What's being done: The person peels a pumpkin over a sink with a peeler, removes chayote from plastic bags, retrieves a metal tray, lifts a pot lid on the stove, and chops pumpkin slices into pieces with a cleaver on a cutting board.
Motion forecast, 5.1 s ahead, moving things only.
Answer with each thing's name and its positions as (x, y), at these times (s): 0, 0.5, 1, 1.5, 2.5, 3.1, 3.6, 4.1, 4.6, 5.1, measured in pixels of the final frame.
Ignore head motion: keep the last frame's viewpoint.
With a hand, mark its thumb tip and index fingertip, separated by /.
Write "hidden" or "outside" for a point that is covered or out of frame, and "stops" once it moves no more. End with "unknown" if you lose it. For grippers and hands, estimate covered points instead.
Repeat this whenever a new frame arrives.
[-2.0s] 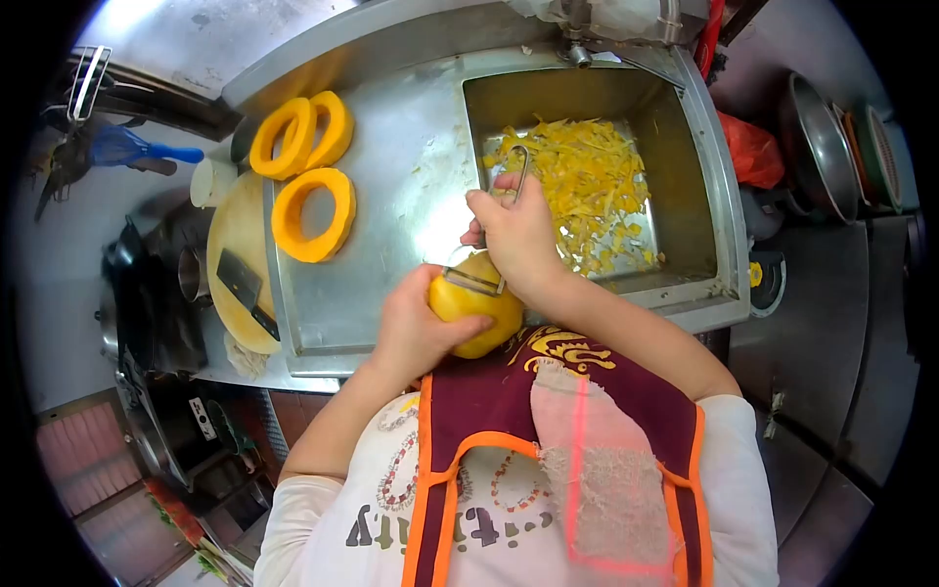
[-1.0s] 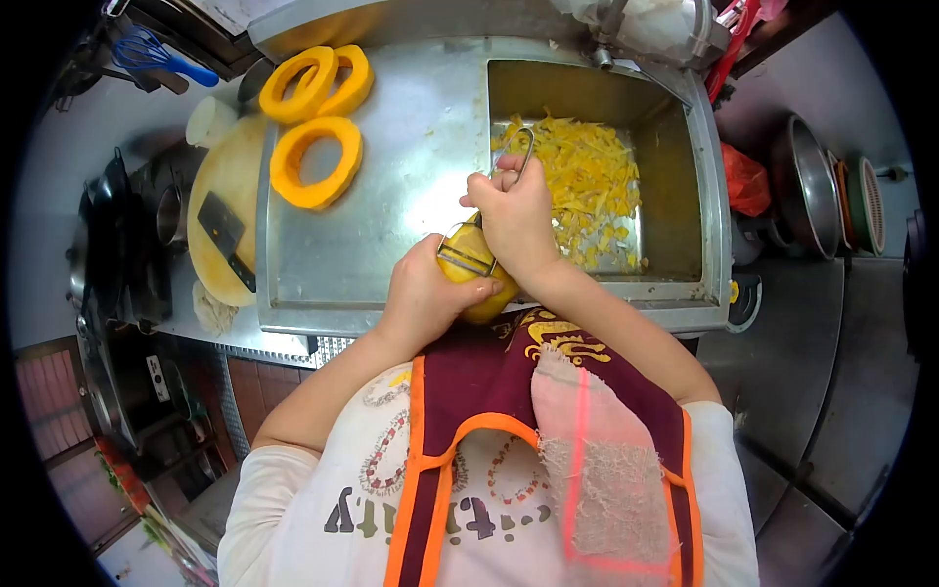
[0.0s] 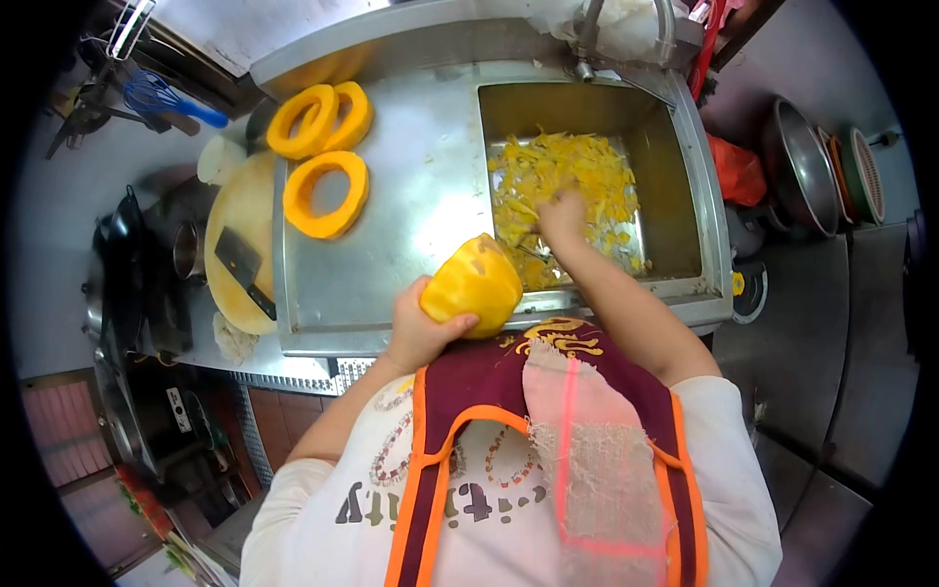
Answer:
metal Y-shaped peeler: (540, 223) (504, 209) (479, 230) (471, 241) (516, 221) (483, 239) (509, 226) (500, 236) (512, 231) (509, 224)
left hand: (473, 312)/(452, 287) (467, 302)/(450, 280) (452, 304)/(443, 273) (463, 298)/(448, 284) (461, 302)/(454, 289) (436, 285)/(444, 269) (434, 275)/(451, 276) (427, 263)/(454, 254) (462, 287)/(464, 264) (468, 293)/(458, 269)
right hand: (539, 204)/(543, 207) (506, 188)/(511, 188) (468, 202)/(474, 204) (465, 209)/(486, 200) (515, 199)/(526, 195) (471, 203)/(490, 200) (504, 199)/(519, 196) (491, 210)/(501, 209) (506, 206)/(519, 203) (504, 197)/(508, 199)

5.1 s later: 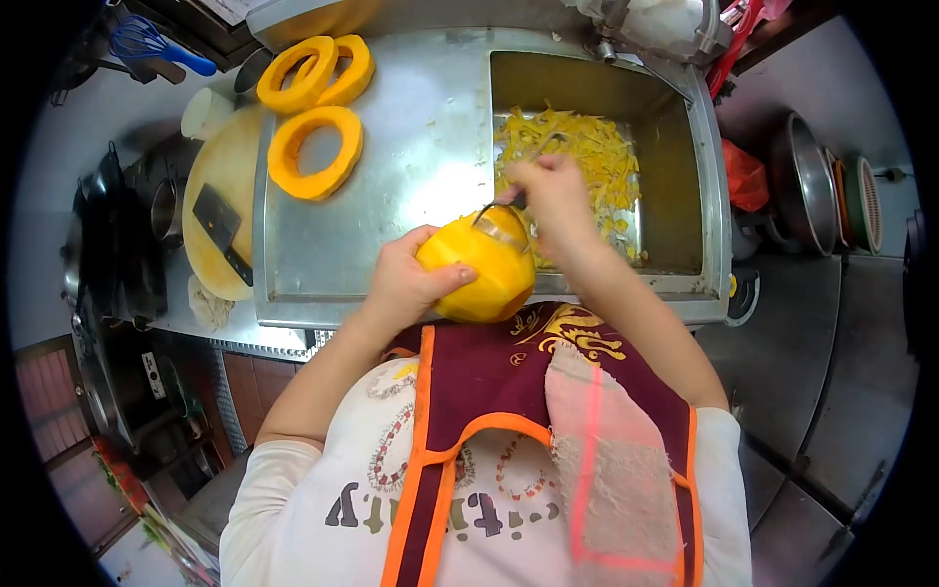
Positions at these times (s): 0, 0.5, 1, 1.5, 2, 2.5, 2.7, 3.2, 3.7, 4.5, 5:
dome-shaped pumpkin piece: (477, 266) (482, 281) (480, 274) (480, 272) (471, 266) (478, 266) (488, 265) (487, 277) (498, 278) (493, 287) (461, 287)
metal Y-shaped peeler: (518, 200) (516, 209) (505, 222) (566, 239) (499, 227) (571, 187) (533, 187) (545, 195) (518, 224) (561, 199) (504, 224)
left hand: (468, 271)/(458, 244) (478, 295)/(459, 266) (481, 287)/(460, 268) (468, 285)/(452, 267) (431, 244)/(447, 240) (441, 245)/(452, 256) (435, 234)/(448, 251) (445, 236)/(447, 263) (452, 257)/(455, 271) (445, 279)/(452, 284) (412, 258)/(428, 271)
right hand: (516, 169)/(519, 172) (512, 183)/(520, 183) (502, 188)/(516, 182) (571, 203)/(570, 206) (485, 192)/(499, 179) (561, 161)/(570, 169) (528, 152)/(535, 152) (543, 175)/(568, 163) (512, 191)/(528, 180) (559, 176)/(558, 182) (493, 198)/(504, 193)

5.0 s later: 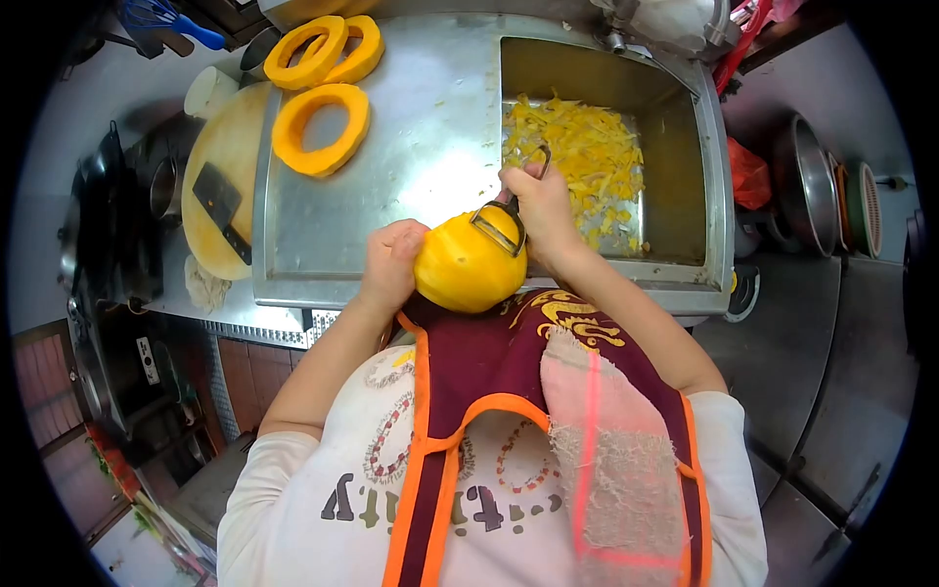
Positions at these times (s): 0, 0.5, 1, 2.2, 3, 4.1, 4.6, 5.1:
dome-shaped pumpkin piece: (469, 261) (466, 265) (472, 253) (479, 254) (365, 204) stops
metal Y-shaped peeler: (512, 203) (498, 216) (595, 167) (558, 193) (608, 207) hidden hidden hidden
left hand: (420, 231)/(434, 247) (454, 261)/(446, 258) (437, 227)/(437, 246) (418, 204)/(431, 239) (273, 187)/(256, 184) unknown
right hand: (503, 176)/(513, 172) (494, 176)/(505, 178) (590, 145)/(593, 146) (560, 172)/(579, 161) (603, 175)/(602, 182) (554, 416)/(492, 401) (522, 297)/(478, 244) unknown

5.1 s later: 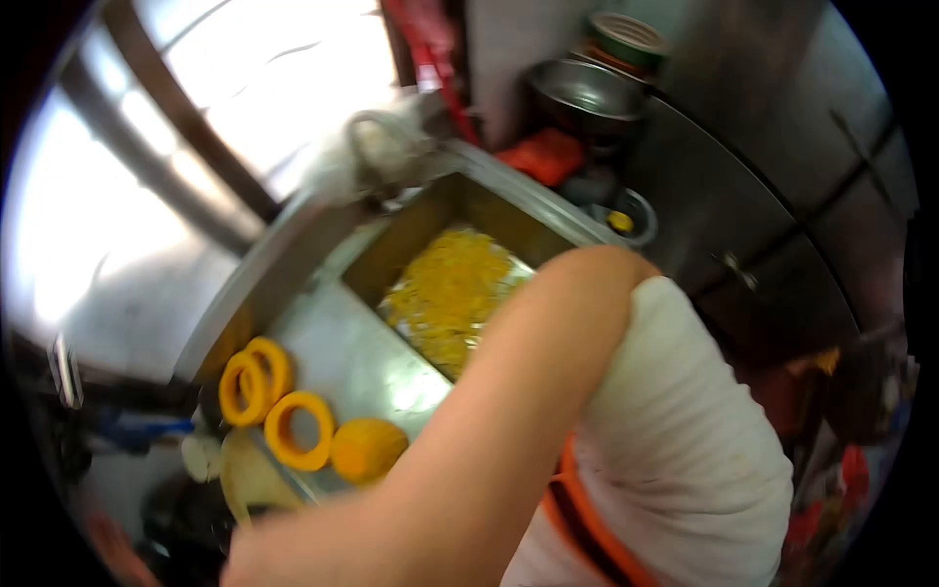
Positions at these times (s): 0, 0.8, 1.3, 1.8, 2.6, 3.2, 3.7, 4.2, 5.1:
right hand: outside/(244, 568) outside (700, 571)/(692, 548) (824, 539)/(822, 524) (855, 474)/(854, 460) (753, 510)/(739, 513) (757, 490)/(746, 485) (758, 523)/(748, 520) (763, 510)/(756, 508)

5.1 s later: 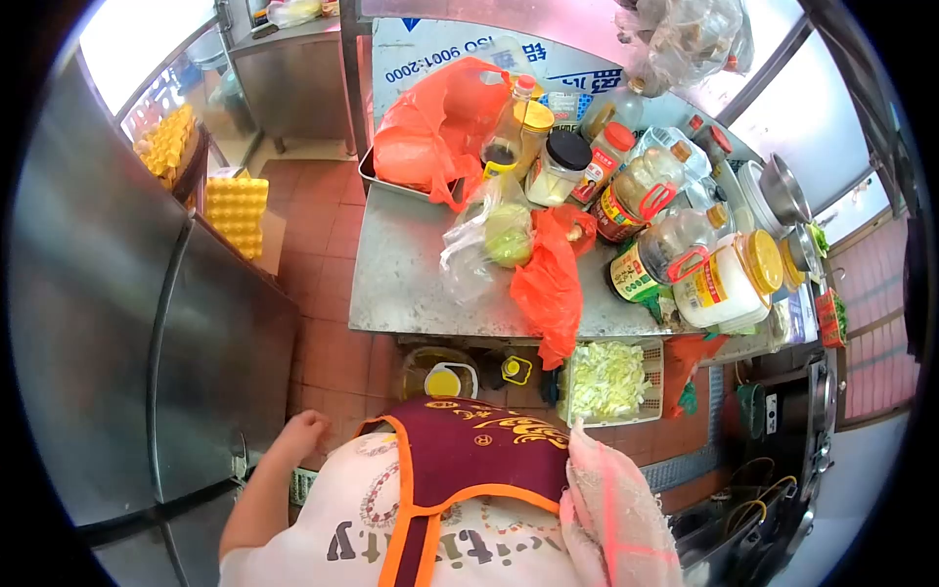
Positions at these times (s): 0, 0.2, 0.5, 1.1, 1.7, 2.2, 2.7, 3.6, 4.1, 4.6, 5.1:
clear plastic bag: (484, 245) (484, 245) (484, 245) (484, 245) (497, 238) (493, 224) (500, 231) (487, 239) stops
pale green chayote half: (508, 233) (508, 233) (508, 233) (508, 233) (508, 233) (508, 233) (494, 227) (499, 252) (506, 236) (507, 217) (503, 219)
left hand: (327, 423)/(331, 425) (320, 438)/(324, 441) (318, 418)/(318, 416) (450, 303)/(461, 269) (463, 218)/(472, 189) (481, 182)/(479, 192) (452, 188)/(457, 190) (438, 233)/(443, 217) (447, 232)/(452, 217) (478, 221)/(484, 196) (485, 220)/(490, 202)
right hand: (557, 488)/(551, 488) (546, 496)/(541, 495) (553, 413)/(550, 414) (512, 225)/(508, 204) (546, 253)/(532, 241) (528, 203)/(526, 189) (507, 227)/(508, 217) (498, 227)/(490, 219) (516, 237)/(507, 213) (519, 200)/(507, 195) (515, 212)/(505, 197)

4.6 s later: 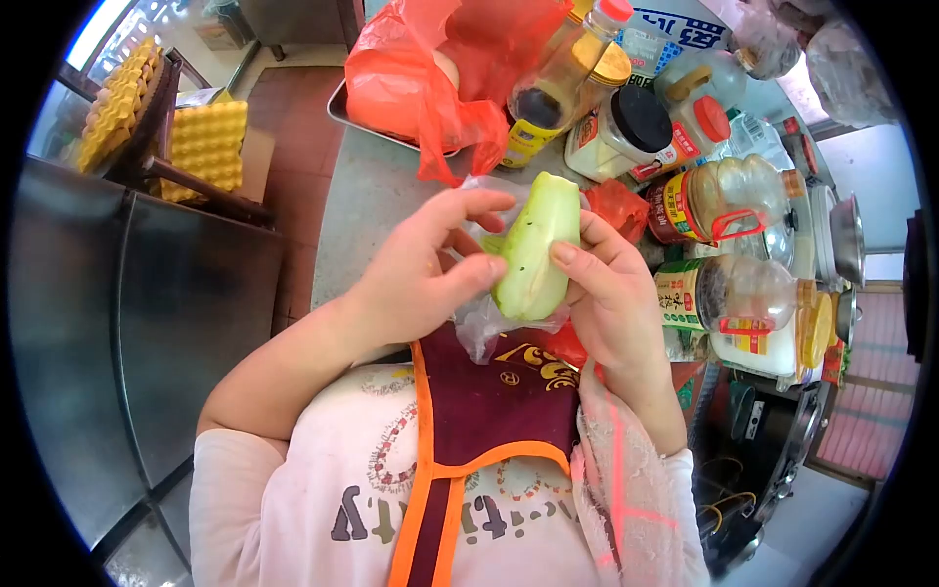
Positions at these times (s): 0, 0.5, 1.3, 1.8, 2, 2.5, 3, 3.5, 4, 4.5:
pale green chayote half: (537, 247) (528, 246) (579, 418) (530, 487) (522, 491) (525, 465) (563, 249) (555, 248) (548, 257) (544, 273)
left hand: (484, 261)/(502, 207) (496, 265)/(512, 217) (488, 381)/(535, 356) (506, 521)/(528, 532) (518, 550)/(544, 527) (495, 455)/(527, 457) (458, 273)/(482, 204) (447, 264)/(455, 197) (452, 271)/(458, 209) (469, 295)/(500, 263)
right hand: (565, 244)/(544, 212) (553, 256)/(539, 211) (559, 404)/(585, 343) (568, 549)/(594, 561) (568, 562)/(585, 568) (574, 517)/(591, 511) (577, 279)/(585, 227) (564, 262)/(560, 222) (567, 269)/(547, 229) (580, 271)/(514, 248)

